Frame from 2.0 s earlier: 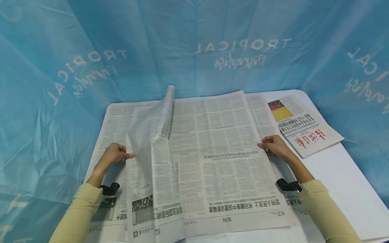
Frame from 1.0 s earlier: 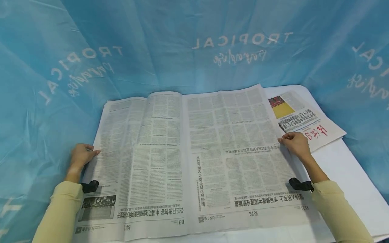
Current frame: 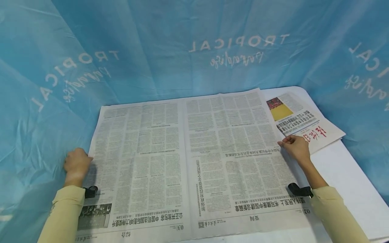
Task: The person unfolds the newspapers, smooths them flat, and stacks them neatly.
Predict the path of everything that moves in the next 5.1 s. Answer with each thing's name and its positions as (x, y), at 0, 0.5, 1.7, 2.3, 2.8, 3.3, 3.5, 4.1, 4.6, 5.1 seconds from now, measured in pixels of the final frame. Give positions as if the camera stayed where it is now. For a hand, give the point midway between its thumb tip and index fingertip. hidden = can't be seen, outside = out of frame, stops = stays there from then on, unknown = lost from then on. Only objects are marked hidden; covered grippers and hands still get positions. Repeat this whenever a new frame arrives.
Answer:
black-and-white newspaper spread: (187, 162) (186, 162) (178, 173) stops
newspaper with red masthead and yellow photo: (302, 122) (302, 122) (302, 122) (303, 121) (304, 121) (307, 123) (306, 125) (289, 133) (274, 134) (258, 137)
left hand: (88, 159) (88, 159) (85, 159) (87, 159) (86, 157) (90, 158) (91, 157) (98, 154) (119, 149) (146, 144)
right hand: (283, 143) (283, 144) (303, 145) (304, 153) (309, 150) (312, 152) (310, 155) (287, 158) (264, 157) (246, 161)

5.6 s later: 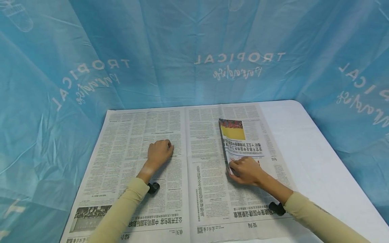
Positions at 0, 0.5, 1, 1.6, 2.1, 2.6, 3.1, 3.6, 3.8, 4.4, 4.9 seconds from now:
newspaper with red masthead and yellow photo: (245, 146) (234, 149) (221, 153) (217, 154) (209, 155) (202, 157) (202, 156) (202, 156) (202, 156) (204, 159) (206, 162)
left hand: (172, 148) (193, 149) (200, 150) (198, 152) (192, 152) (185, 152) (184, 153) (185, 127) (186, 127) (185, 131) (186, 132)
right hand: (233, 172) (220, 174) (207, 179) (202, 183) (206, 169) (216, 166) (217, 166) unknown

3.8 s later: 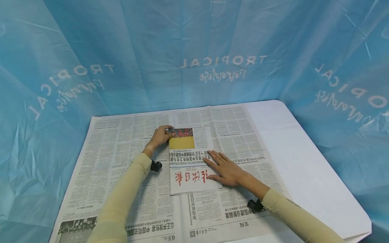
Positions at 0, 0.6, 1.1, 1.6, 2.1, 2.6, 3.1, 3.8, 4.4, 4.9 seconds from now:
newspaper with red masthead and yellow photo: (192, 159) (194, 162) (196, 164) (196, 162) (197, 163) (197, 162) (196, 162) (191, 168) (185, 171) (180, 174)
left hand: (174, 130) (174, 134) (175, 135) (175, 134) (181, 135) (180, 134) (176, 134) (174, 141) (155, 157) (143, 156)
right hand: (207, 168) (208, 170) (212, 169) (223, 156) (211, 165) (212, 167) (210, 164) (208, 165) (208, 164) (213, 165)

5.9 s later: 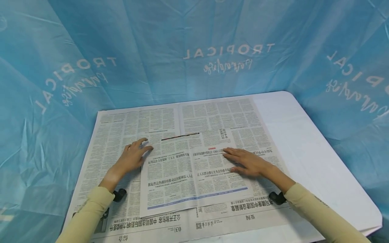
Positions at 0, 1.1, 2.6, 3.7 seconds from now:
newspaper with red masthead and yellow photo: (193, 170) (193, 169) (194, 167) (193, 154)
right hand: (228, 161) (233, 154) (234, 149) (237, 129)

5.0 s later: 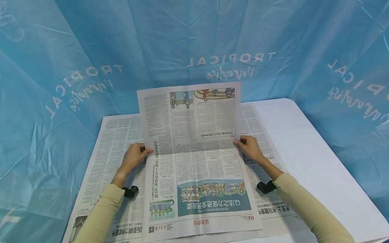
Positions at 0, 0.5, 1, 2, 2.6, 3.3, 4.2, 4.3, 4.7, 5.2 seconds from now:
newspaper with red masthead and yellow photo: hidden (192, 156) (194, 160) (195, 162) (196, 161) (196, 162) (195, 162) (195, 162) (195, 162) (199, 163)

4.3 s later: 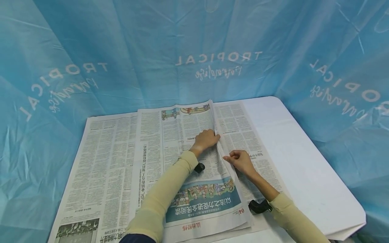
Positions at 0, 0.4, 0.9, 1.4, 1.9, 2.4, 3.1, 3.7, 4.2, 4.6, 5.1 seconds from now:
newspaper with red masthead and yellow photo: (185, 162) (185, 162) (190, 163) (190, 164) (187, 166) (186, 167) (183, 169) (174, 172) (173, 170) (178, 168) (179, 169)
left hand: (217, 138) (214, 138) (200, 140) (189, 147) (169, 155) (154, 159) (123, 167) (101, 171) (82, 173) (77, 169) (77, 167)
right hand: (226, 159) (227, 159) (228, 160) (228, 159) (228, 158) (229, 157) (236, 157) (247, 156) (260, 154) (268, 153) (272, 154)

